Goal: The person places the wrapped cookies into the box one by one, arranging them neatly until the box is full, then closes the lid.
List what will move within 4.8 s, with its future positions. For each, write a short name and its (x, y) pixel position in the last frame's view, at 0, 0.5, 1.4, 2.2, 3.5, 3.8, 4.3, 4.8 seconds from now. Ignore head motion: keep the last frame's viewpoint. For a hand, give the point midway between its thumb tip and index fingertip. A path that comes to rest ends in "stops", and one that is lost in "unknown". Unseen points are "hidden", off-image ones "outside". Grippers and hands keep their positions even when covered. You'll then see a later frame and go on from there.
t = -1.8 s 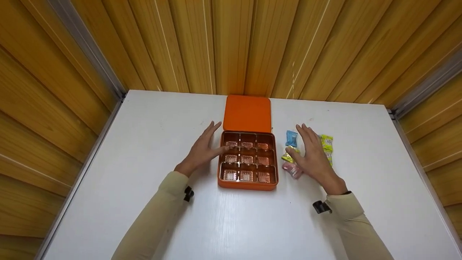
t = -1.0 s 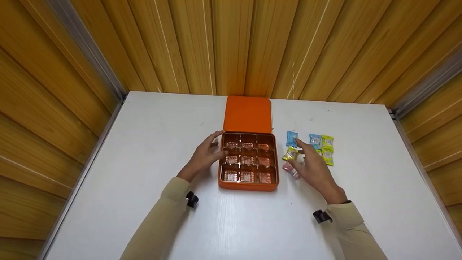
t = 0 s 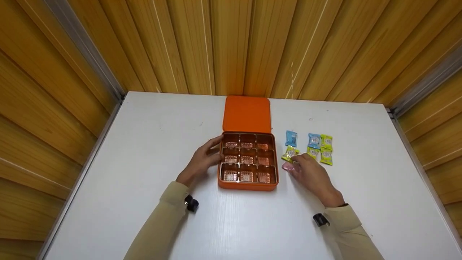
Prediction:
pink wrapped cookie: (291, 170) (290, 169) (289, 167) (290, 164) (287, 152) (286, 150) (277, 149) (265, 150)
right hand: (293, 167) (291, 173) (293, 170) (295, 167) (289, 155) (288, 153) (279, 152) (268, 153)

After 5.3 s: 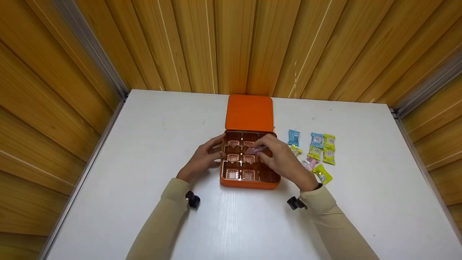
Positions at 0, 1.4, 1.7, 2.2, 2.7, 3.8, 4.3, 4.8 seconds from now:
pink wrapped cookie: (256, 150) (236, 162) (235, 164) (233, 168) (232, 170) stops
right hand: (259, 154) (240, 166) (238, 168) (236, 172) (234, 175) (234, 176) (235, 174) (244, 166)

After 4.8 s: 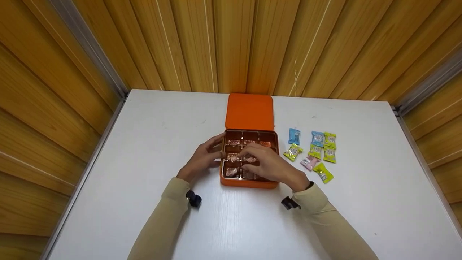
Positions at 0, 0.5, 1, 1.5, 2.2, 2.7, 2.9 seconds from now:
right hand: (244, 165) (258, 160) (275, 153) (289, 145) (295, 146) (296, 150) (295, 152)

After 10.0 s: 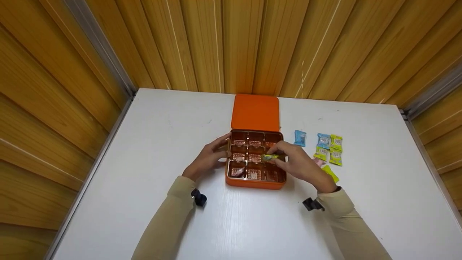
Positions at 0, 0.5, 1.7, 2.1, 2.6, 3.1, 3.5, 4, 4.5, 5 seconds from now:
yellow-green wrapped cookie: (270, 157) (265, 161) (257, 170) stops
right hand: (274, 161) (270, 164) (261, 174) stops

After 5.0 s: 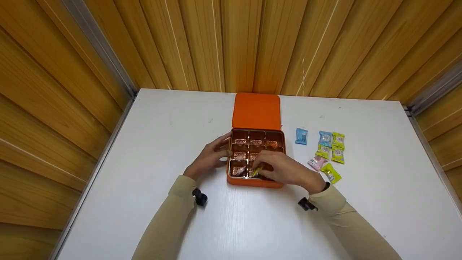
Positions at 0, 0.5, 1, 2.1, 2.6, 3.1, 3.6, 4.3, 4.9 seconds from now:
right hand: (260, 174) (263, 172) (267, 168) (286, 160) (293, 158) (304, 157) (311, 157) (317, 158) (316, 161)

